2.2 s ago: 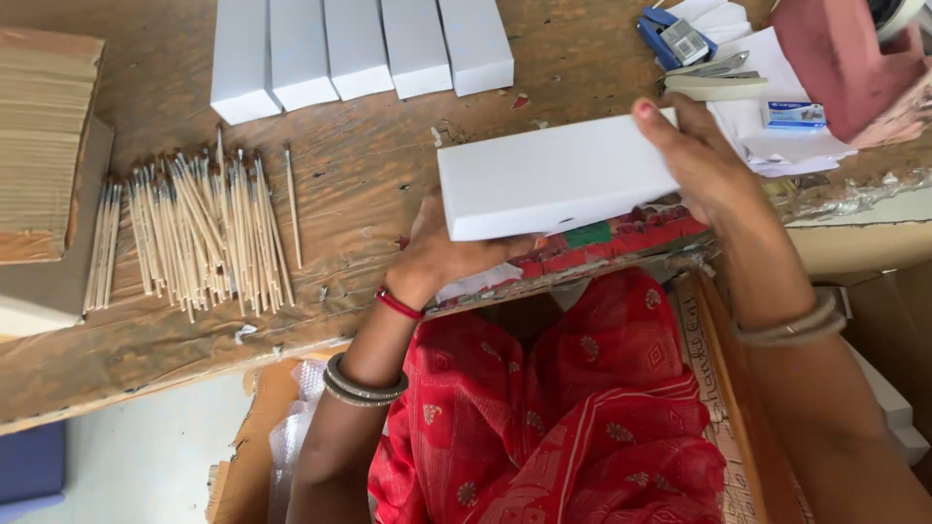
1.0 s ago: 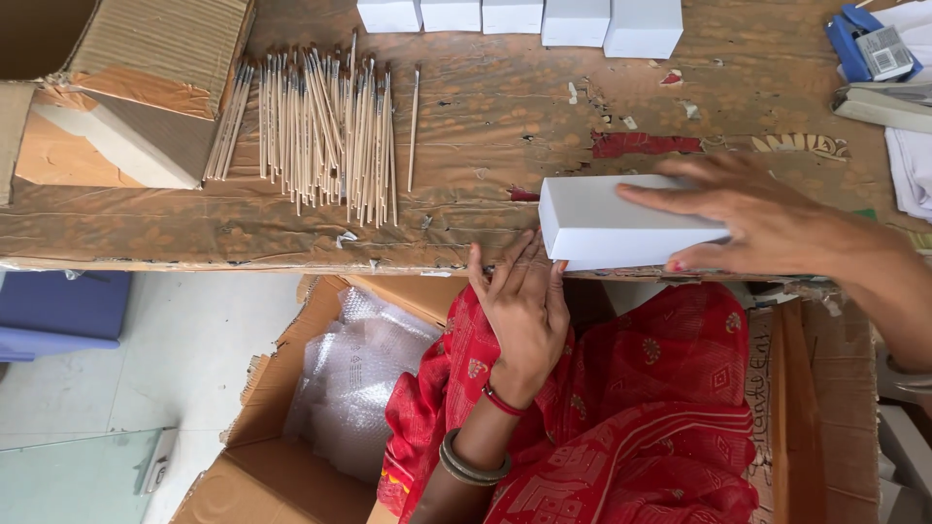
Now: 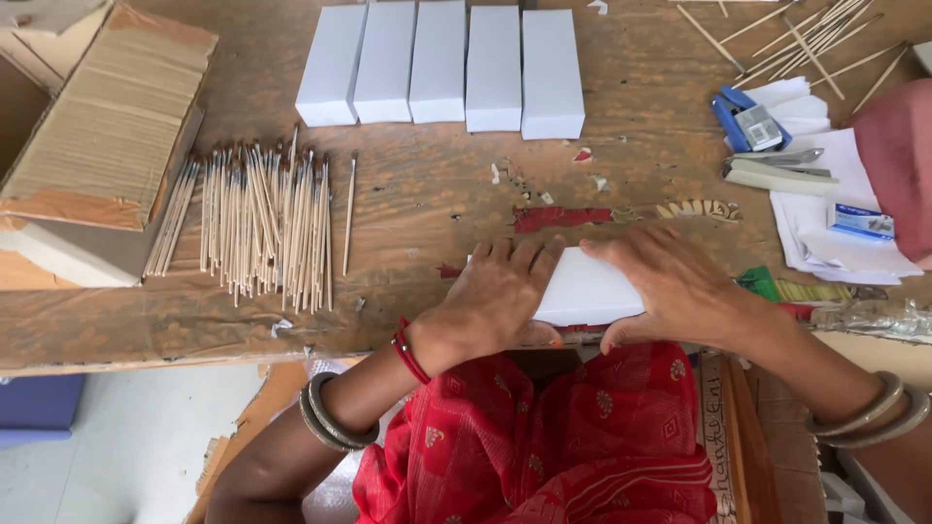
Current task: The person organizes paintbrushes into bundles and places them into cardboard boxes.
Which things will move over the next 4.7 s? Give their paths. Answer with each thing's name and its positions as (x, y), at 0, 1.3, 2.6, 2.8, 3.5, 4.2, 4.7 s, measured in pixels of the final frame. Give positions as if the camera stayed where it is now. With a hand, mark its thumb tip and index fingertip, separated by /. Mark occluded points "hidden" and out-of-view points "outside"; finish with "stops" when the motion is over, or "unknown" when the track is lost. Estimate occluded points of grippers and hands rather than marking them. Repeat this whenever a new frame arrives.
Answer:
white cardboard box lid: (580, 287) (630, 250) (633, 242) (625, 240) (613, 241) (623, 198) (624, 194)
left hand: (557, 344)/(551, 237) (588, 260)/(588, 250) (577, 253)/(574, 246) (558, 260)/(588, 229) (532, 275)/(520, 182) (628, 181)/(622, 165) (630, 174)/(619, 153)
right hand: (605, 349)/(587, 241) outside (740, 260)/(662, 288) (674, 226)/(591, 265) (695, 266)/(695, 232) outside outside

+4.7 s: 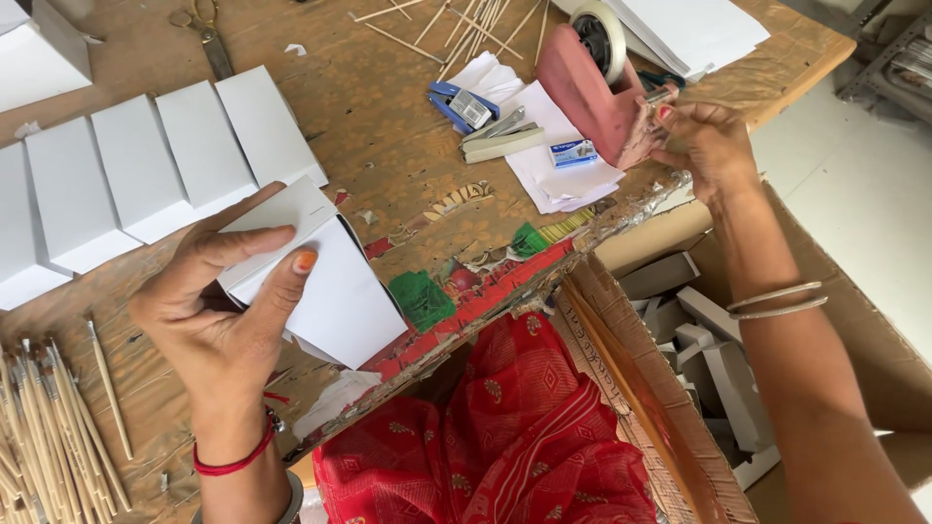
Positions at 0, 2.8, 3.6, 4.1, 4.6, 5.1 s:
white cardboard box lid: (316, 277) (371, 286) (384, 278) (280, 295) (275, 277) (269, 277)
left hand: (310, 253)/(282, 237) (330, 321)/(325, 317) (321, 343)/(362, 299) (275, 340)/(190, 274) (267, 252)/(234, 237) (249, 257)/(213, 245)

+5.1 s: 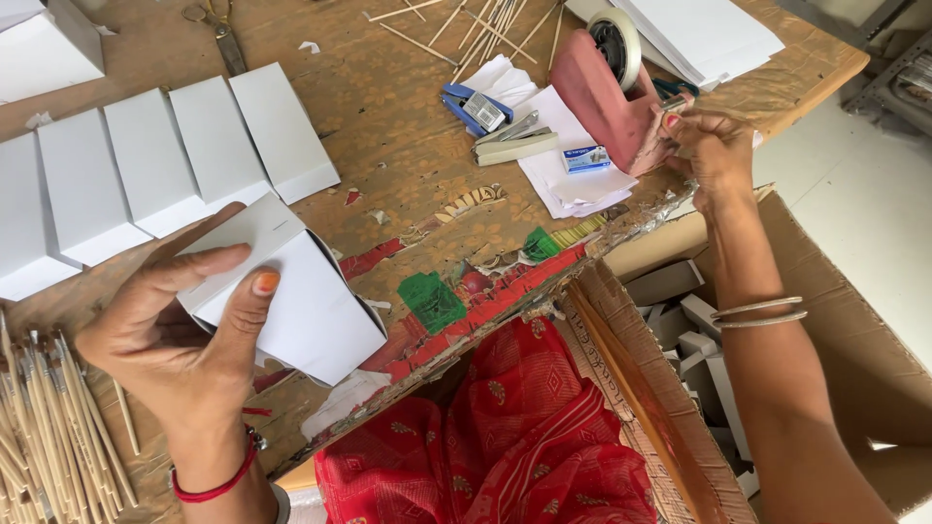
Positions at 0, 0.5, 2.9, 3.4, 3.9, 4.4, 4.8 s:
white cardboard box lid: (284, 291) (359, 287) hidden hidden hidden hidden hidden
bubble wrap sheet: hidden hidden outside outside outside (302, 496) (367, 402)
left hand: (264, 270)/(228, 257) (326, 367)/(307, 361) outside outside outside outside/(219, 499) (313, 417)/(312, 415)
right hand: (672, 119)/(670, 122) (535, 336)/(454, 402) unknown

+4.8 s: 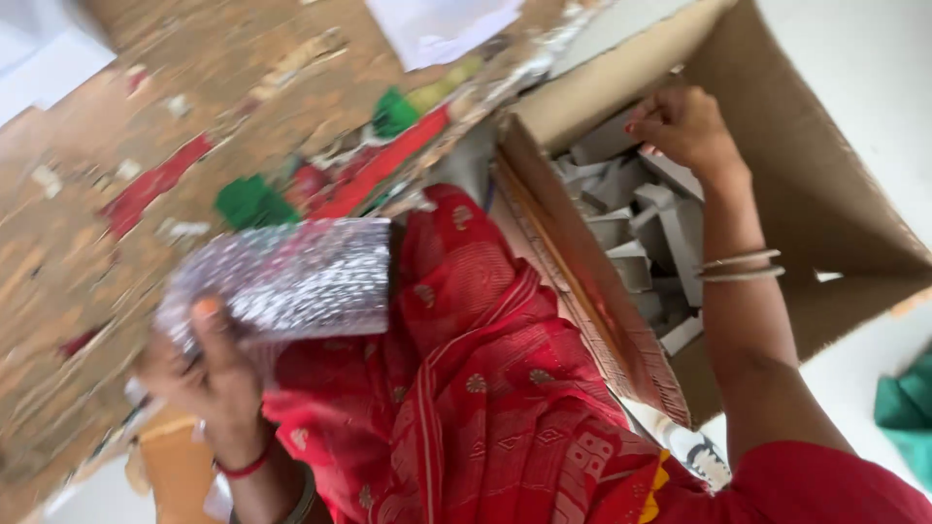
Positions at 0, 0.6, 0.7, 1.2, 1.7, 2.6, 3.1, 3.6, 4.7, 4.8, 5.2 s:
open white cardboard box tray: hidden hidden (624, 173) (463, 15) (92, 157) (222, 133) (125, 76) (140, 161) stops
bubble wrap sheet: (280, 281) (265, 251) (283, 244) (336, 265) (184, 321) (272, 214) (104, 66) (110, 172) stops
white paper sheet: (444, 22) (444, 22) (444, 22) (444, 22) (444, 22) (444, 22) (444, 22) (444, 22) outside outside (409, 11)
left hand: (202, 302)/(211, 298) (186, 259)/(172, 229) (200, 257)/(204, 246) (257, 277)/(254, 257) (93, 313)/(145, 301) (165, 161)/(188, 152) (70, 180)/(66, 145) (277, 133)/(299, 81) outside outside (304, 45)/(278, 20)
right hand: (629, 133)/(630, 128) (591, 172)/(590, 170) (611, 171)/(610, 166) (540, 101)/(497, 86) (235, 306)/(196, 180) (272, 119)/(290, 115) (300, 74)/(230, 61) outside outside outside (336, 13)/outside

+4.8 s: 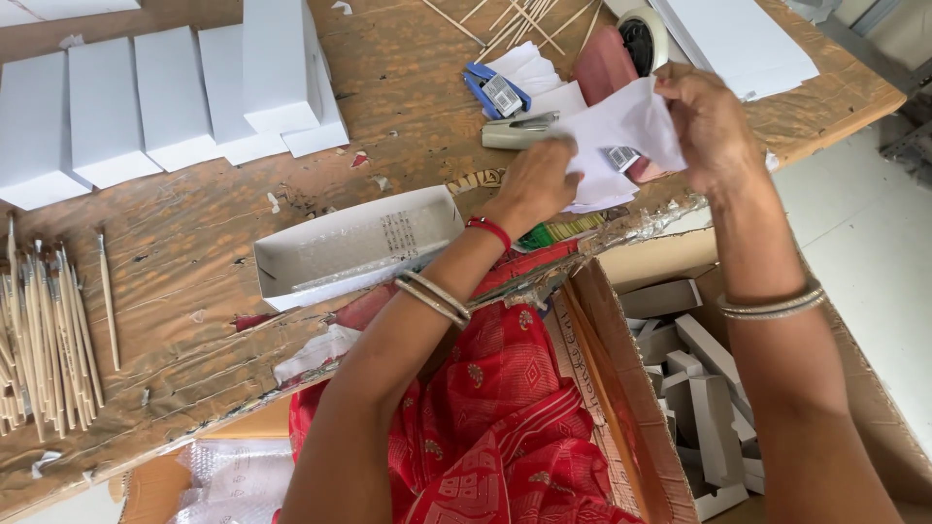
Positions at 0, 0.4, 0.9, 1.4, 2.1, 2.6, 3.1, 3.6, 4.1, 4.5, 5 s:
open white cardboard box tray: (358, 246) (358, 246) (358, 246) (361, 257) (390, 245) (376, 238) (321, 269) stops
white paper sheet: (612, 138) (533, 206) (327, 223) (349, 240) (402, 233) (377, 227) (322, 256) stops
small blue staple box: (623, 157) (623, 157) (623, 157) (623, 157) (500, 190) (399, 218) (347, 259) stops
bundle of wooden paintbrushes: (47, 342) (47, 342) (47, 342) (47, 342) (47, 342) (47, 342) outside outside outside outside (57, 295)
left hand: (581, 168)/(576, 145) (522, 209)/(505, 195) (245, 219)/(234, 227) (271, 230)/(246, 178) (373, 274)/(360, 235) (365, 261)/(345, 237) (10, 287)/outside outside outside outside (132, 358)/(114, 334)
right hand: (662, 89)/(648, 87) (543, 198)/(531, 172) (392, 157)/(412, 159) (426, 214)/(413, 215) (632, 145)/(603, 119) (398, 213)/(426, 180) (482, 252)/(480, 265) (341, 319)/(346, 312) (340, 321)/(346, 313) (337, 317)/(344, 312) (323, 390)/(321, 375)

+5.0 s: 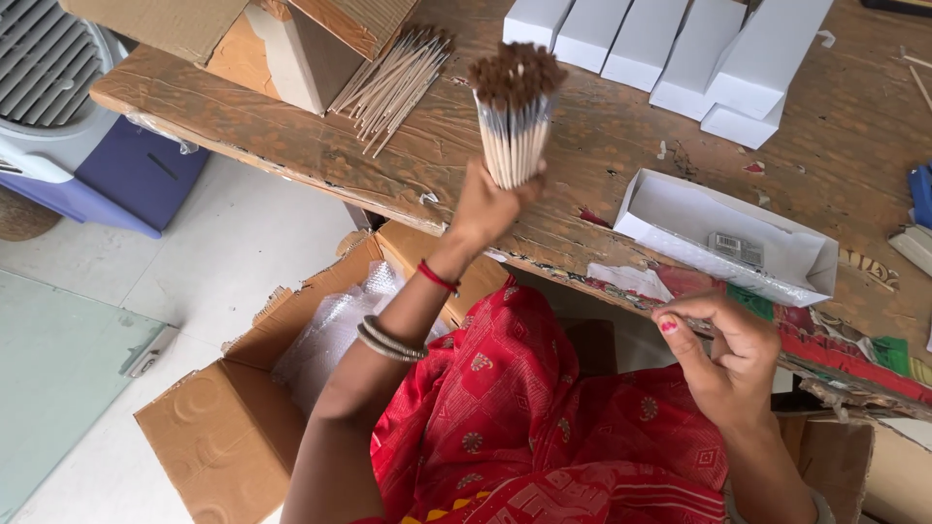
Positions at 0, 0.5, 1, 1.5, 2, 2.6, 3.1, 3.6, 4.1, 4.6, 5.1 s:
bundle of wooden paintbrushes: (513, 124) (622, 449) (620, 457) (637, 442) (627, 452) (621, 445) (682, 442) (683, 434) (667, 430) (669, 419) (669, 418)
left hand: (542, 192)/(549, 171) (571, 457)/(575, 436) (636, 361)/(655, 357) (645, 417)/(670, 385) (642, 431)/(653, 412) (656, 417)/(661, 411) (624, 476)/(648, 474) (621, 437)/(625, 414) (643, 410)/(649, 401) (629, 363)/(634, 370) (632, 363)/(635, 371)
right hand: (663, 319)/(668, 308) (600, 455)/(601, 422) (582, 491)/(582, 463) (590, 467)/(598, 436) (588, 474)/(588, 447) (582, 470)/(582, 435) (645, 461)/(637, 415) (637, 444)/(635, 426) (618, 454)/(625, 429) (615, 441)/(618, 414) (616, 438)/(622, 416)

